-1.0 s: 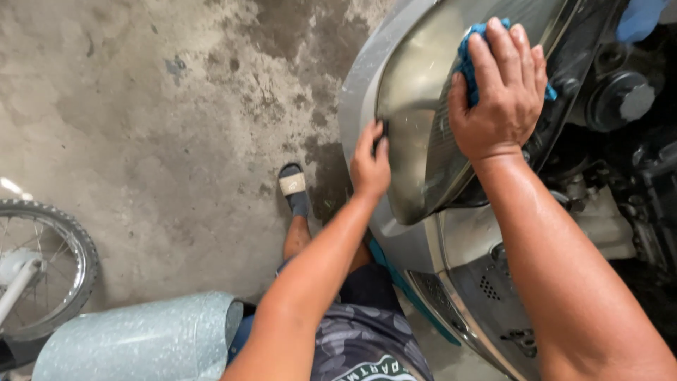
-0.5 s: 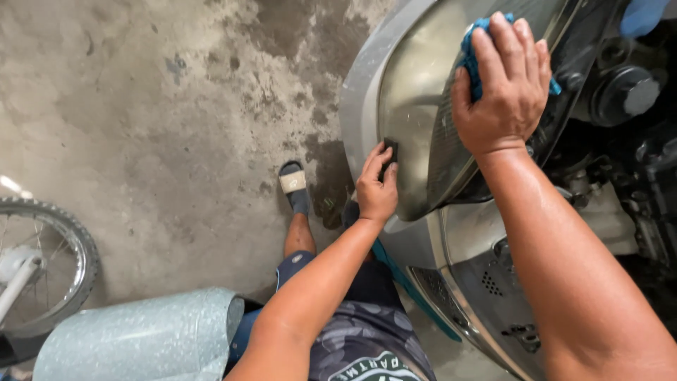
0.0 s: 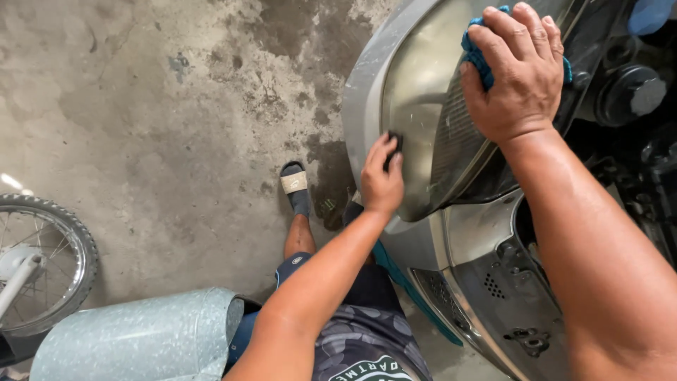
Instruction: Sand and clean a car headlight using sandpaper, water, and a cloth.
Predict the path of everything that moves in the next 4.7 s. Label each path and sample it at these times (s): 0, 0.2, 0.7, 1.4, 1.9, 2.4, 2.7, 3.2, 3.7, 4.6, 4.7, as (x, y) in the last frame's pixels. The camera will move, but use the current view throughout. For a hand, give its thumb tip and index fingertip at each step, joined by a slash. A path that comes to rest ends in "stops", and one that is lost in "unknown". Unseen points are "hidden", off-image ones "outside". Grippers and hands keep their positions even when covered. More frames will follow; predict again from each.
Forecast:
small black piece of sandpaper: (394, 145) (405, 92) (404, 92) (400, 77) (399, 63) (400, 85) (406, 67) (439, 37) (420, 64) (414, 77) (415, 73)
left hand: (401, 156)/(398, 141) (403, 112)/(401, 96) (403, 104)/(402, 85) (399, 88)/(398, 69) (399, 75)/(396, 57) (400, 95)/(399, 76) (405, 76)/(405, 57) (432, 49)/(437, 31) (421, 79)/(429, 57) (415, 93)/(420, 74) (415, 84)/(419, 64)
right hand: (473, 67)/(479, 32) (478, 71)/(481, 30) (483, 63)/(489, 27) (482, 56)/(492, 24) (482, 56)/(491, 24) (481, 56)/(491, 22) (478, 61)/(485, 28) (492, 49)/(502, 15) (490, 46)/(505, 15) stops

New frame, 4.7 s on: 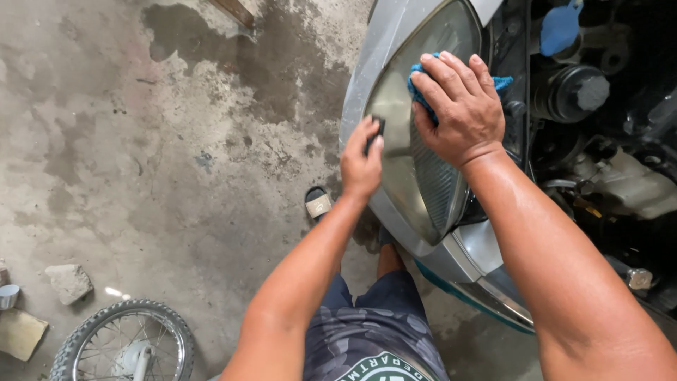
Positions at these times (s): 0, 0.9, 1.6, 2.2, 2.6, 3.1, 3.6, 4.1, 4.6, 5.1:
small black piece of sandpaper: (377, 129) (364, 128) (361, 132) (378, 88) (361, 144) (362, 118) (365, 167) (365, 169) (361, 161) (360, 142)
left hand: (380, 137)/(378, 121) (366, 137)/(364, 122) (363, 143)/(360, 127) (376, 100)/(375, 81) (367, 146)/(360, 132) (364, 125)/(358, 108) (372, 169)/(364, 157) (372, 176)/(365, 164) (367, 167)/(360, 155) (367, 158)/(360, 145)
right hand: (419, 104)/(420, 80) (415, 104)/(412, 80) (417, 105)/(415, 81) (416, 107)/(414, 84) (417, 106)/(413, 83) (417, 109)/(411, 84) (413, 112)/(410, 88) (409, 114)/(399, 87) (406, 108)/(395, 86) (404, 110)/(393, 86)

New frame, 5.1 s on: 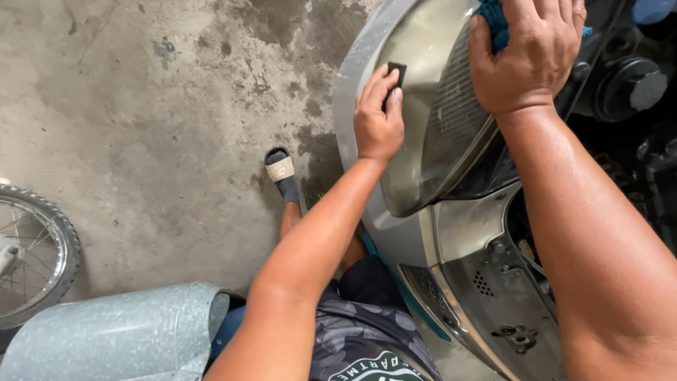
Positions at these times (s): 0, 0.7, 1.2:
small black piece of sandpaper: (396, 77) (404, 153) (406, 141)
left hand: (396, 100)/(394, 82) (406, 166)/(405, 150) (412, 158)/(413, 140)
right hand: (486, 37)/outside (475, 53)/(490, 18) (474, 54)/(489, 17)

